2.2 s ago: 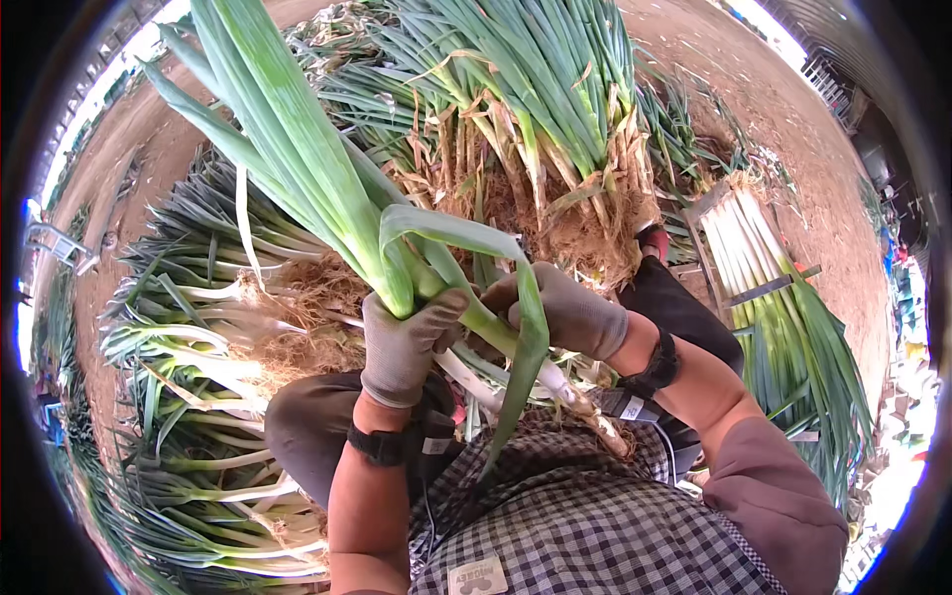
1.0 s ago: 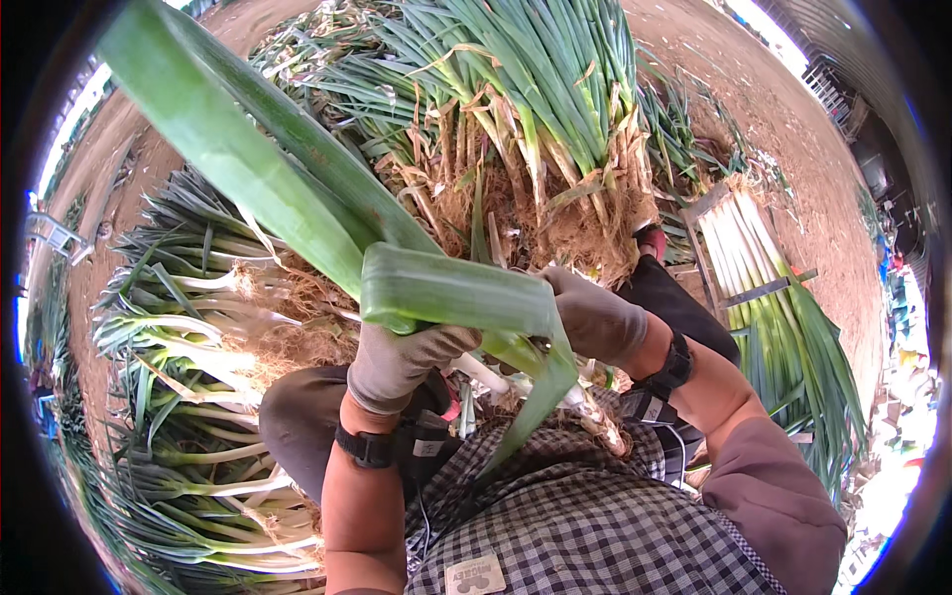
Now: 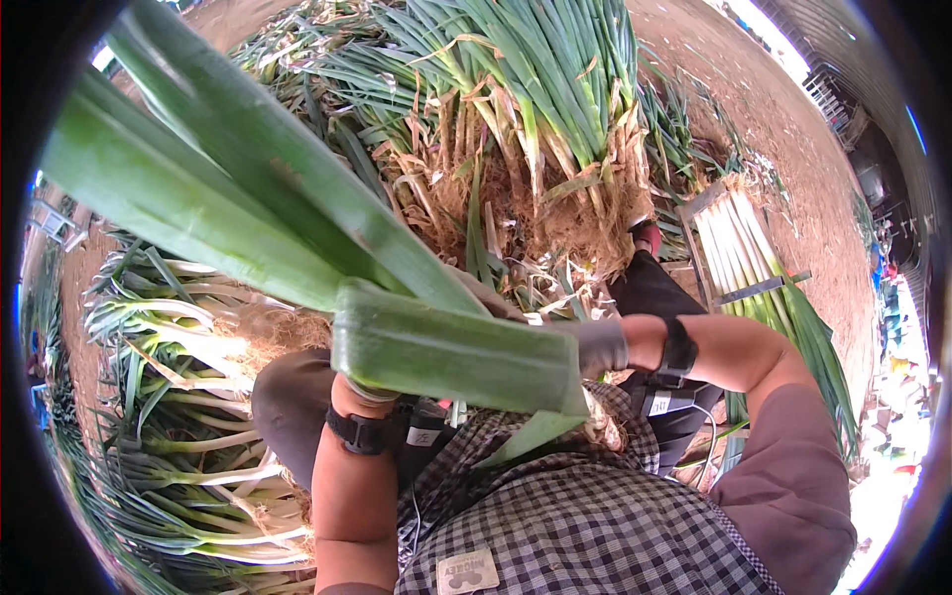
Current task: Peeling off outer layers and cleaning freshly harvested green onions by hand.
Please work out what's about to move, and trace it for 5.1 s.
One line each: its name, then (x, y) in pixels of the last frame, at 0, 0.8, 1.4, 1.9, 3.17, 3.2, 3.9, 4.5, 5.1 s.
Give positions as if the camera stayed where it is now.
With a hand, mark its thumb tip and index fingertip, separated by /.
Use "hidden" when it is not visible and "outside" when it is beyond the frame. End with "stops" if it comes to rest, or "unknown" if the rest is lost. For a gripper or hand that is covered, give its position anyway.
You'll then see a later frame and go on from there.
pair of green onions: (364, 305) (382, 224) (397, 234) (372, 236) (263, 280) (261, 283) (286, 450) (313, 540) (357, 543)
left hand: (452, 308)/(500, 294) (426, 251)/(446, 221) (441, 259)/(449, 241) (419, 236)/(424, 234) (307, 281)/(304, 226) (302, 297)/(294, 223) (276, 465)/(212, 401) (382, 528)/(303, 489) (406, 531)/(341, 521)
right hand: (513, 390)/(508, 386) (523, 368)/(507, 381) (465, 286)/(455, 268) (452, 299)/(446, 276) (502, 314)/(505, 278) (502, 327)/(498, 294) (484, 351)/(488, 302) (486, 243)/(510, 240) (352, 281)/(370, 267)

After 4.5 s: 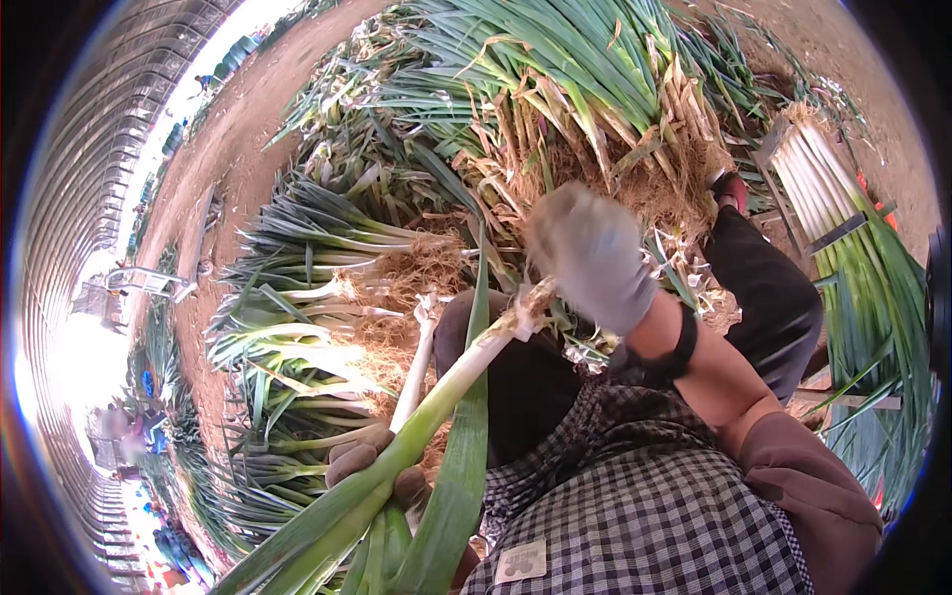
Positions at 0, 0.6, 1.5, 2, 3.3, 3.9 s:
pair of green onions: (379, 476) (418, 488) (424, 499) (420, 496) (415, 530) (402, 532)
left hand: (422, 463)/(380, 440) (458, 477)/(402, 463) (506, 515)/(472, 507) (470, 518)/(437, 512) (456, 584)/(443, 569) outside/(374, 593)
right hand: (529, 233)/(552, 226) (426, 283)/(437, 270) (512, 385)/(494, 360) (546, 341)/(553, 328) (509, 400)/(515, 390) (618, 227)/(619, 231)

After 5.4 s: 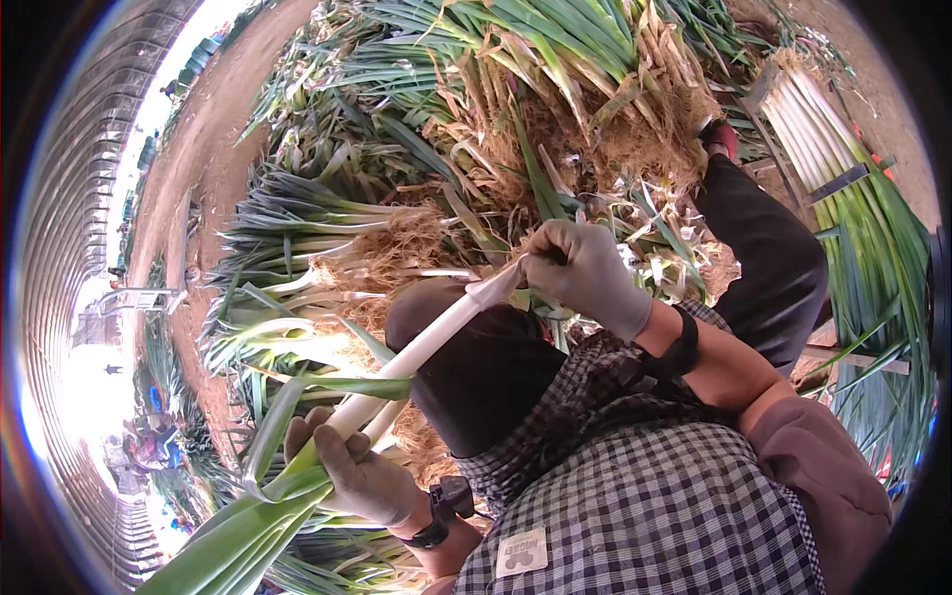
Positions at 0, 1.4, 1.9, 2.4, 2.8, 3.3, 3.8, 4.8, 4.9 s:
pair of green onions: (327, 446) (250, 308) (312, 269) (312, 269) hidden hidden hidden hidden hidden
long green onion: hidden hidden (535, 41) (538, 44) (538, 46) (580, 70) (543, 154) (531, 23) (534, 22)
left hand: (314, 432)/(300, 417) (248, 288)/(243, 275) (274, 277)/(277, 281) (307, 275)/(304, 266) (315, 219)/(319, 209) (466, 184)/(482, 189) (505, 165)/(524, 160) (660, 314)/(672, 285) (638, 266)/(641, 237)
right hand: (527, 264)/(530, 266) (636, 206)/(646, 201) (577, 148)/(590, 148) (569, 117)/(585, 99) (559, 116)/(576, 120) (632, 233)/(637, 240) (708, 333)/(696, 291) (676, 173)/(640, 166) (679, 173)/(642, 167)

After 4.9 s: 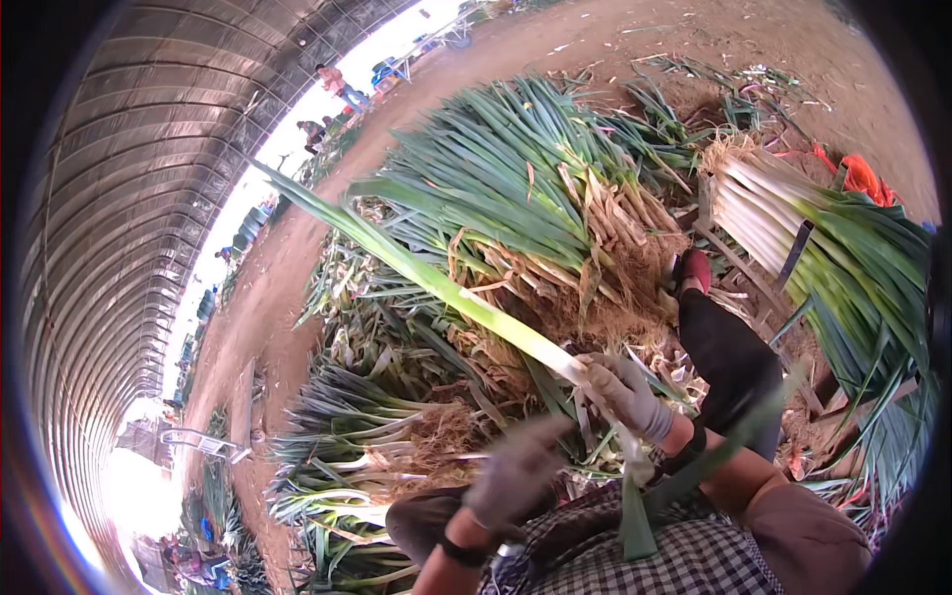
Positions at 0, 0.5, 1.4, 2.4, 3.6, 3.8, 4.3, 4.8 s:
long green onion: (461, 300) (442, 338) (424, 331) (416, 380) (353, 509) (356, 513) (378, 513) (368, 524)
left hand: (558, 452)/(564, 429) (460, 357)/(472, 347) (496, 375)/(502, 365) (433, 397)/(443, 379) (303, 503)/(317, 503) (308, 503)/(322, 508) (336, 504)/(346, 509) (352, 530)/(351, 519)
right hand: (590, 373)/(572, 371) (572, 392)/(561, 409) (582, 390)/(573, 377) (584, 390)/(566, 393) (661, 419)/(653, 416) (490, 476)/(462, 463) (555, 470)/(551, 501) (632, 383)/(626, 374)

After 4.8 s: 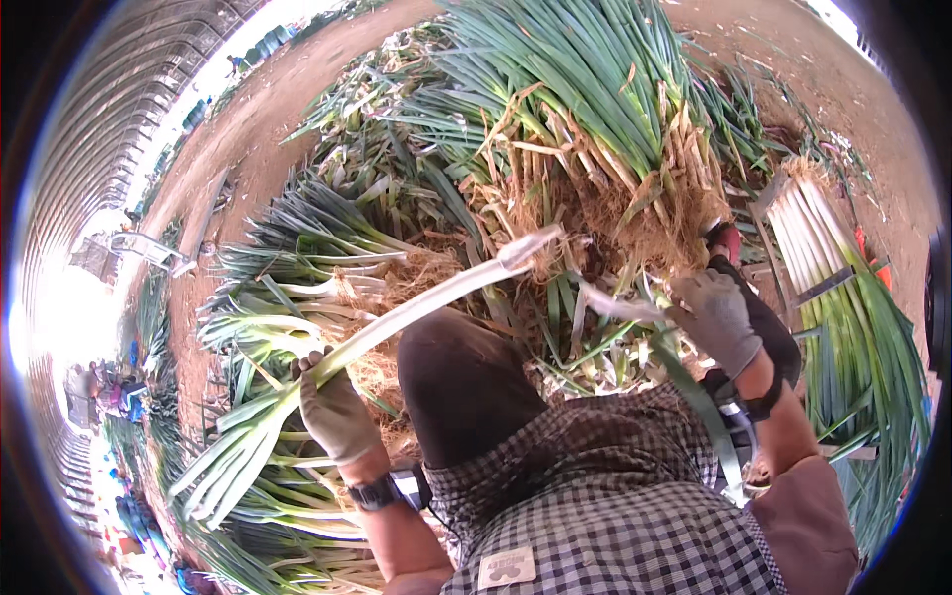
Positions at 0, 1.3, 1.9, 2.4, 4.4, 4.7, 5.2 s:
long green onion: (327, 367) (357, 427) (373, 446) (367, 454) (311, 305) (288, 251) (345, 238)
left hand: (300, 373)/(302, 357) (367, 446)/(332, 446) (379, 478)/(340, 486) (375, 485)/(328, 500) (297, 314)/(290, 302) (266, 247)/(272, 247) (352, 268)/(357, 264)
right hand: (685, 298)/(684, 286) (481, 339)/(478, 310) (593, 245)/(599, 241) (443, 343)/(441, 299) (607, 305)/(618, 297) (613, 270)/(626, 267) (557, 194)/(570, 189)

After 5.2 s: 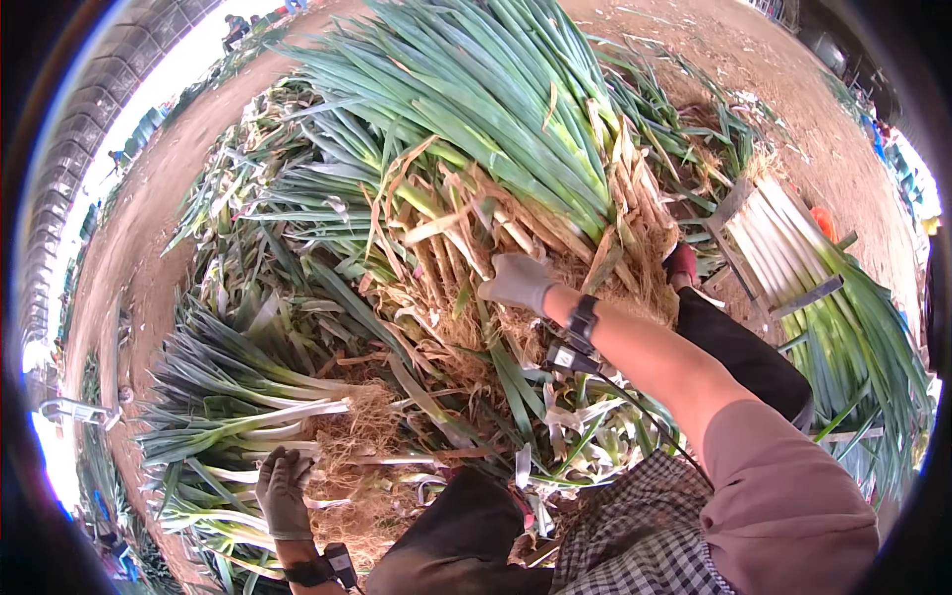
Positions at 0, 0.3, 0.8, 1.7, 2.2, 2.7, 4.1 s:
long green onion: (421, 201) (435, 226) (414, 459) (521, 354) (396, 478) (376, 419) outside
left hand: (278, 458)/(280, 446) (307, 440)/(318, 425) (405, 461)/(420, 428) (575, 526)/(584, 512) (618, 583)/(563, 451) (600, 494)/(605, 475) outside
right hand: (491, 287)/(503, 273) (570, 384)/(584, 363) (665, 500)/(660, 447) (657, 478)/(656, 435) (644, 478)/(620, 452) (683, 479)/(642, 459) outside

